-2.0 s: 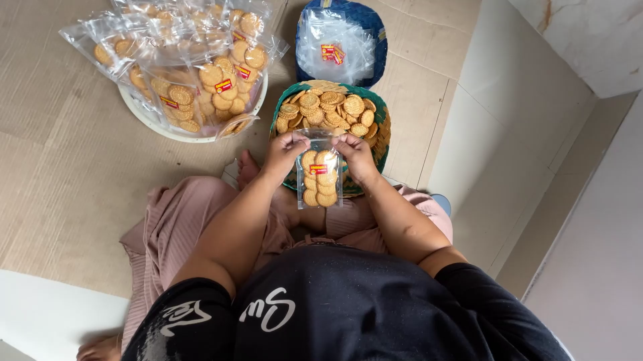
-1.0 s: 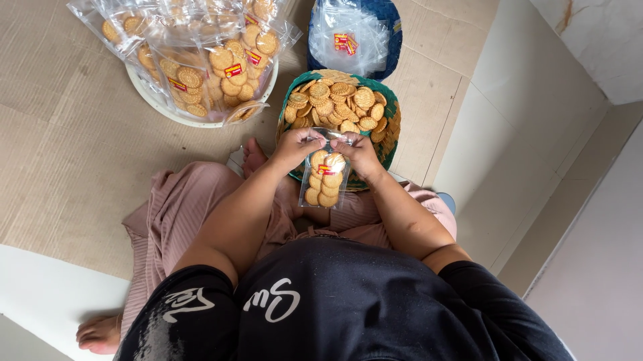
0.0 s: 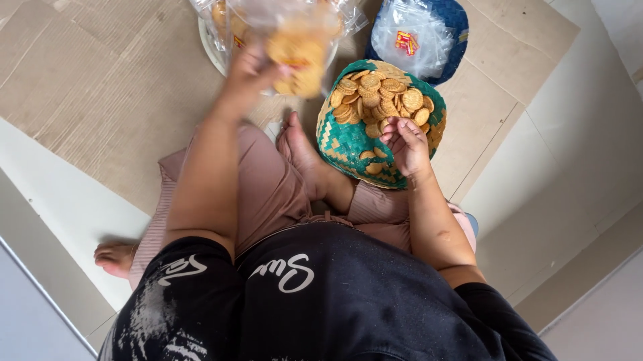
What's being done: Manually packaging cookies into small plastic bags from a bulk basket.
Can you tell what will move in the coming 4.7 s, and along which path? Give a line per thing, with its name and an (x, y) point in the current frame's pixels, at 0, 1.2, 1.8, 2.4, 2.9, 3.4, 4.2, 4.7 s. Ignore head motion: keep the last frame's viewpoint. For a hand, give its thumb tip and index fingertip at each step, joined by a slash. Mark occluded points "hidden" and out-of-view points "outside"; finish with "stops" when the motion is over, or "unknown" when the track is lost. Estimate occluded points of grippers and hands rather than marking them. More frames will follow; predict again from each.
clear bag full of cookies: (298, 52) (253, 67) (298, 75) stops
clear zip bag with red label: hidden hidden hidden hidden hidden hidden (431, 8) outside
left hand: (285, 72)/(286, 46) (229, 65)/(218, 39) (185, 261)/(179, 263) unknown
right hand: (401, 122)/(391, 119) (391, 129)/(384, 128) (379, 135)/(375, 130) (373, 143)/(368, 138) (372, 149)/(366, 143) (374, 144)/(368, 141) (374, 137)/(369, 133) (371, 142)/(366, 132)

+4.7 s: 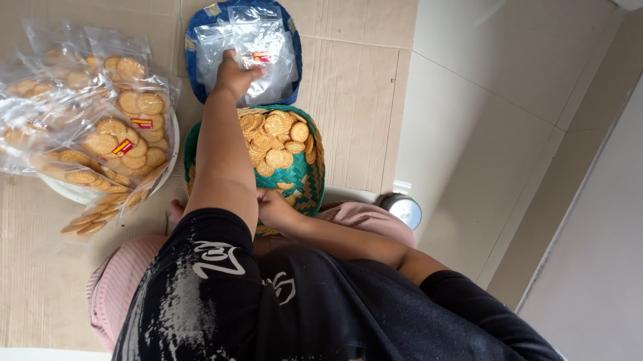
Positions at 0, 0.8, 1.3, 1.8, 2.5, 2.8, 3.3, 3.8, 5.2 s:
clear zip bag with red label: (253, 50) (277, 163) (283, 169) (264, 173) (269, 188) (269, 192) (273, 196) (275, 194) (291, 175)
left hand: (260, 73)/(232, 52) (270, 166)/(268, 170) (248, 145)/(279, 134) (217, 147)/(273, 133) (257, 157)/(294, 149) (257, 161)/(295, 158) (263, 168)/(303, 168) (265, 165)/(295, 168) (275, 193)/(303, 161)
right hand: (245, 210)/(235, 203) (281, 174)/(282, 183) (289, 177)/(297, 195) (276, 179)/(285, 204) (277, 166)/(280, 142) (282, 167)/(283, 151) (284, 170)/(296, 161) (284, 167)/(297, 156) (316, 179)/(317, 172)

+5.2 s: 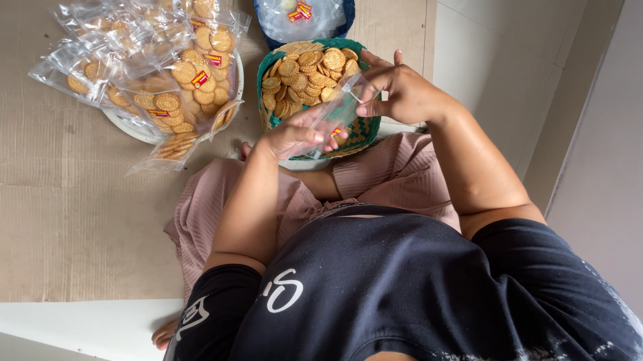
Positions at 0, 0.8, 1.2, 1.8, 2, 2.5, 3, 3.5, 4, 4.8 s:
clear zip bag with red label: (334, 118) (267, 101) (263, 111) (291, 118) (291, 119) (302, 122) (299, 122) (274, 108) (284, 110) (306, 122)
round golden cookie: hidden hidden hidden hidden hidden (322, 50) (300, 118) (288, 144) (288, 146) (300, 152)
left hand: (318, 139)/(344, 102) (226, 79)/(261, 52) (216, 84)/(265, 64) (253, 82)/(303, 78) (256, 82)/(305, 80) (277, 88)/(319, 92) (269, 86)/(318, 89) (228, 84)/(283, 70) (241, 79)/(297, 72) (286, 91)/(327, 96)
right hand: (363, 119)/(363, 111) (314, 53)/(316, 53) (302, 79)/(292, 67) (295, 85)/(295, 79) (301, 86)/(302, 81) (337, 50)/(331, 36) (303, 71)/(301, 73) (319, 69)/(314, 59) (316, 61)/(311, 53) (329, 79)/(325, 67)

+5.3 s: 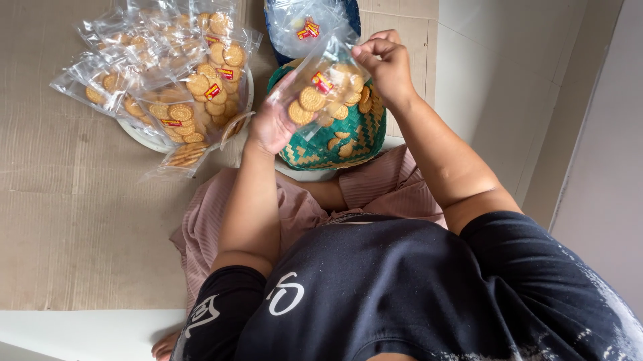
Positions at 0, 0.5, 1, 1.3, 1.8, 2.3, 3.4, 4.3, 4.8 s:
clear zip bag with red label: (320, 84) (332, 75) (321, 71) (323, 81) (327, 91) (326, 95) (327, 104) (312, 121) (311, 124)
round golden cookie: (300, 112) (307, 97) (291, 85) (293, 84) (300, 86) (299, 87) (309, 100) (300, 117) (297, 122)
round golden cookie: (312, 98) (321, 87) (310, 78) (314, 85) (319, 90) (314, 97) (320, 116) (305, 134) (302, 139)
left hand: (273, 100)/(298, 72) (310, 114)/(288, 72) (302, 100)/(304, 92) (301, 101)/(301, 100) (303, 100)/(300, 94) (290, 92)/(291, 97) (308, 106)/(306, 84) (302, 118)/(301, 100) (295, 120)/(297, 107)
right hand: (353, 50)/(355, 58) (370, 50)/(372, 56) (368, 62)/(368, 42) (357, 90)/(364, 81) (341, 106)/(335, 87) (339, 114)/(331, 87) (345, 122)/(328, 95) (327, 144)/(317, 125) (314, 144)/(311, 135)

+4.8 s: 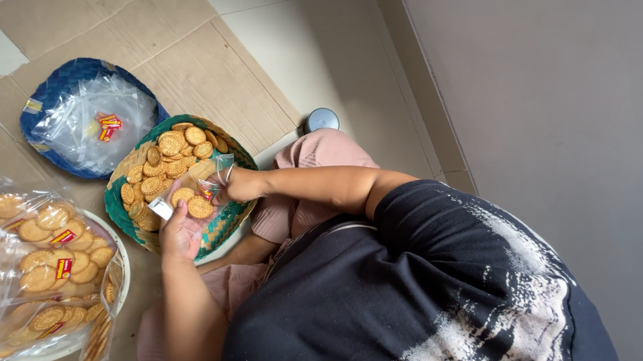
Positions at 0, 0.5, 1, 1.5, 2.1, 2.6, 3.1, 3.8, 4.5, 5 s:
clear zip bag with red label: (197, 189) (197, 188) (195, 196) (195, 194) (199, 193) (193, 197) (146, 175) (161, 174) (151, 185) (157, 187)
round golden cookie: (183, 198) (179, 197) (180, 203) (178, 202) (182, 202) (175, 203) (130, 193) (140, 196) (131, 209) (135, 209)
round golden cookie: (200, 207) (199, 205) (197, 214) (195, 212) (197, 214) (190, 218) (154, 201) (167, 204) (158, 215) (160, 217)
left hand: (178, 199)/(173, 184) (178, 198)/(179, 191) (184, 202)/(177, 186) (184, 202)/(177, 184) (180, 201)/(179, 187) (185, 206)/(176, 186) (140, 198)/(124, 181) (145, 199)/(133, 183) (140, 211)/(125, 196) (146, 212)/(131, 194)
right hand: (214, 203)/(206, 196) (216, 199)/(204, 192) (229, 208)/(213, 207) (231, 205)/(209, 202) (237, 204)/(209, 199) (235, 204)/(211, 201) (183, 131)/(184, 133) (230, 173)/(226, 157) (218, 163)/(223, 156) (189, 111)/(186, 101)

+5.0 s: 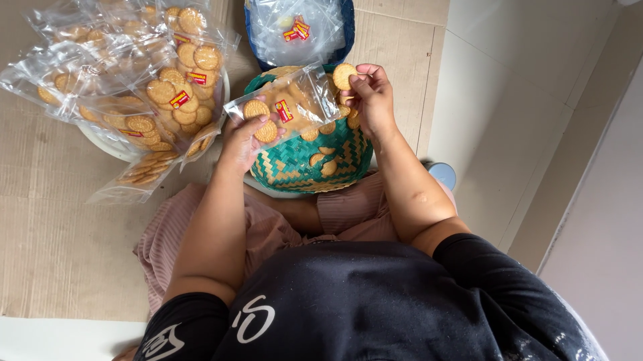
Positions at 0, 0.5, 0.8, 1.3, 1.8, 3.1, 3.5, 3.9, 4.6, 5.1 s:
clear zip bag with red label: (283, 108) (284, 109) (282, 109) (287, 116) (287, 115) (290, 116) (274, 100) (267, 93) (266, 93) (262, 92)
round golden cookie: (256, 110) (255, 111) (253, 111) (263, 114) (263, 115) (265, 115) (244, 106) (238, 103) stops
round golden cookie: (265, 130) (263, 131) (262, 132) (270, 134) (273, 136) (274, 137) (258, 127) (255, 123) stops
round golden cookie: (345, 76) (333, 87) (319, 103) (289, 118) (289, 116) (282, 112) (258, 98) (251, 93) stops
left hand: (263, 119)/(262, 98) (261, 121)/(259, 99) (263, 117)/(255, 102) (275, 124)/(268, 108) (281, 129)/(274, 106) (279, 121)/(275, 114) (255, 112)/(261, 109) (247, 105)/(252, 106) stops
right hand: (355, 77)/(358, 69) (342, 86)/(341, 77) (330, 87)/(327, 86) (312, 126)/(302, 109) (306, 124)/(304, 107) (315, 128)/(299, 105) (331, 89)/(327, 78) (301, 133)/(315, 118) (304, 140)/(314, 125) (309, 137)/(307, 134)

